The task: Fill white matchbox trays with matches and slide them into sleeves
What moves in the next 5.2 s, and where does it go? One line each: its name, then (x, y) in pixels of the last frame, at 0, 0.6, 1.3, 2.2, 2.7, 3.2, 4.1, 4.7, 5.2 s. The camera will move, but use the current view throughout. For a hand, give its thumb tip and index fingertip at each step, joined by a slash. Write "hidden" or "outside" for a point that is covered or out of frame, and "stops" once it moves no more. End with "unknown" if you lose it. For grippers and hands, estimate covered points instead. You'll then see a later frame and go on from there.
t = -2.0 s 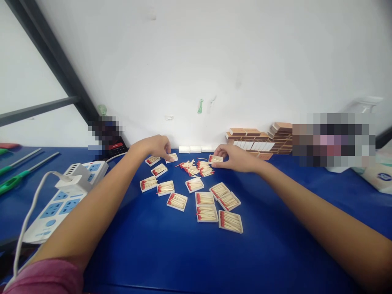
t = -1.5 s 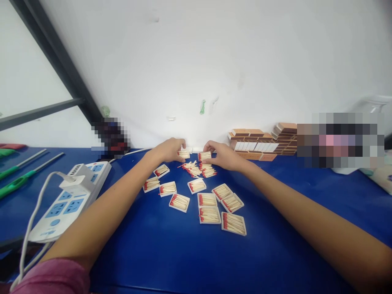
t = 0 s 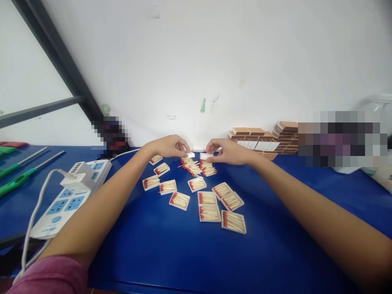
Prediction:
white matchbox tray: (190, 154) (196, 141) (199, 146) hidden hidden (198, 149) stops
white matchbox tray: (206, 156) (209, 149) hidden hidden (209, 146) stops
white matchbox tray: (197, 185) (197, 185) (197, 185) (197, 185) (197, 185) (196, 182) (190, 171) (185, 164) (184, 163)
white matchbox tray: (222, 190) (222, 190) (222, 190) (222, 190) (222, 190) (222, 189) (223, 186) (230, 187) (230, 187)
left hand: (187, 158)/(190, 154) (197, 135)/(197, 140) (198, 148)/(196, 147) (211, 147)/(211, 148) (198, 175)/(195, 171) (191, 178)/(193, 179) (188, 168)/(190, 167) (184, 162)/(185, 161) (183, 161)/(184, 160)
right hand: (208, 161)/(208, 154) (211, 140)/(208, 142) (217, 144)/(217, 144) (224, 143)/(221, 145) (225, 182)/(221, 181) (227, 184)/(225, 185) (212, 178)/(226, 174) (216, 188)/(224, 185) (211, 173)/(216, 173)

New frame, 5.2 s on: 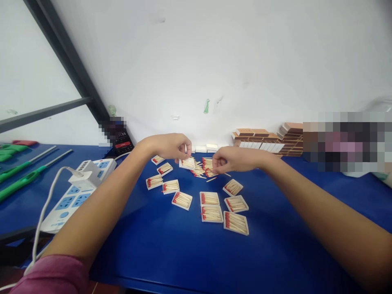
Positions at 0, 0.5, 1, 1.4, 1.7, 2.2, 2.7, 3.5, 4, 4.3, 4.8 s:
white matchbox tray: (187, 163) (187, 162) (186, 161) (184, 159) (185, 159) (187, 153) (192, 159) (189, 153) (188, 152) stops
left hand: (186, 161)/(187, 159) (184, 160)/(187, 159) (183, 159)/(186, 157) (182, 157)/(185, 154) (183, 157)/(187, 154) (185, 153)/(182, 157) (197, 158)/(190, 161) (195, 149)/(197, 157) (193, 148)/(196, 156) (194, 148)/(197, 156) (191, 146)/(196, 153)
right hand: (214, 173)/(219, 173) (209, 165)/(212, 164) (212, 184)/(211, 181) (202, 174)/(203, 173) (199, 171)/(195, 167) (197, 162)/(198, 163) (192, 159)/(198, 160) (246, 189)/(232, 177) (239, 195)/(231, 183) (236, 194)/(227, 182) (240, 194)/(237, 188)

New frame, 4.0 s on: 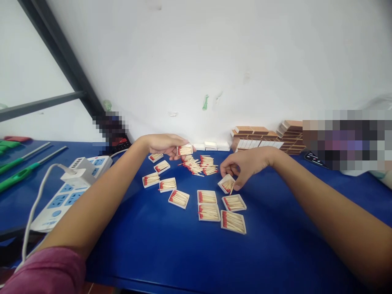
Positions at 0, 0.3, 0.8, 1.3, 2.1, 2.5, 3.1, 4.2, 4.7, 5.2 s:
white matchbox tray: (227, 184) (225, 183) (226, 184) (222, 180) (222, 180) (222, 178) (214, 169) (211, 156) (210, 155) (207, 153)
left hand: (191, 145)/(194, 153) (191, 145)/(194, 153) (188, 143)/(193, 151) (188, 142)/(193, 150) (188, 143)/(193, 150) (188, 144)/(191, 150) (190, 147)/(195, 153) (193, 153)/(196, 161) (194, 144)/(193, 150) (194, 152)/(198, 153)
right hand: (236, 193)/(228, 181) (233, 193)/(225, 181) (237, 193)/(234, 186) (235, 194)/(231, 190) (232, 178)/(231, 180) (225, 188)/(219, 173) (214, 176)/(208, 168) (211, 151)/(206, 151) (210, 149)/(203, 149) (208, 150)/(202, 149)

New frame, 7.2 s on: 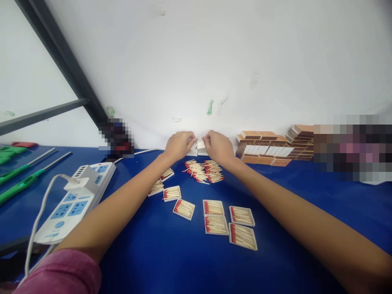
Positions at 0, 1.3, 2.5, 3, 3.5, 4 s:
white matchbox tray: (202, 146) (199, 153) (202, 149) stops
white matchbox tray: (242, 216) (242, 216) (242, 216) (241, 198) (231, 186) (233, 186)
white matchbox tray: (243, 237) (243, 237) (243, 237) (240, 211) (229, 197) (230, 197)
left hand: (195, 140)/(194, 142) (188, 153)/(189, 154) (218, 250)/(212, 206) (215, 235)/(212, 197) (228, 207)/(216, 196) (229, 204)/(220, 196)
right hand: (204, 138)/(205, 140) (206, 157)/(205, 159) (254, 255)/(239, 211) (247, 221)/(240, 200) (235, 206)/(227, 186) (241, 193)/(234, 185)

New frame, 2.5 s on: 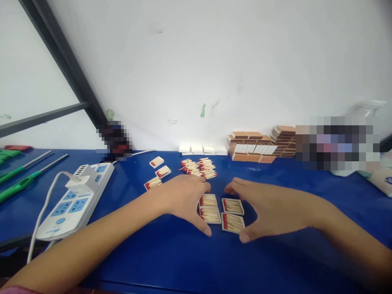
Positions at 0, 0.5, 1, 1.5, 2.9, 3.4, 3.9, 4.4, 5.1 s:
white matchbox tray: (233, 207) (233, 190) (224, 179) (226, 180) (205, 151) stops
white matchbox tray: (233, 223) (232, 202) (222, 189) (223, 189) (193, 151) stops
left hand: (212, 234)/(207, 198) (210, 222)/(207, 190) (221, 198)/(211, 189) (222, 195)/(214, 189) (193, 155)/(190, 147) (193, 154)/(191, 147) (192, 151)/(190, 147) (191, 153)/(189, 148) (188, 155)/(190, 148)
right hand: (243, 236)/(231, 201) (238, 210)/(232, 192) (227, 197)/(220, 180) (233, 186)/(227, 179) (206, 156)/(206, 149) (208, 151)/(208, 151) (207, 151)/(208, 150) (208, 152)/(209, 149) (210, 155)/(210, 151)

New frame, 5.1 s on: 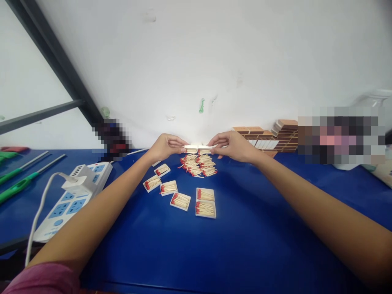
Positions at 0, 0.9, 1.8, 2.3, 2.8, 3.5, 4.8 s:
white matchbox tray: (192, 148) (191, 144) (194, 140) stops
white matchbox tray: (205, 194) (205, 194) (205, 194) (205, 194) (205, 194) (217, 192) (215, 173)
white matchbox tray: (206, 209) (206, 209) (206, 209) (206, 209) (206, 209) (209, 207) (198, 175)
left hand: (187, 152)/(188, 145) (187, 145)/(187, 139) (194, 141)/(197, 137) (194, 147)/(195, 146) (201, 216)/(190, 199) (204, 216)/(201, 201) (199, 182)/(195, 171)
right hand: (209, 152)/(209, 147) (212, 143)/(212, 142) (220, 135)/(217, 134) (217, 142)/(215, 141) (211, 192)/(210, 189) (222, 199)/(219, 192) (216, 179)/(211, 169)

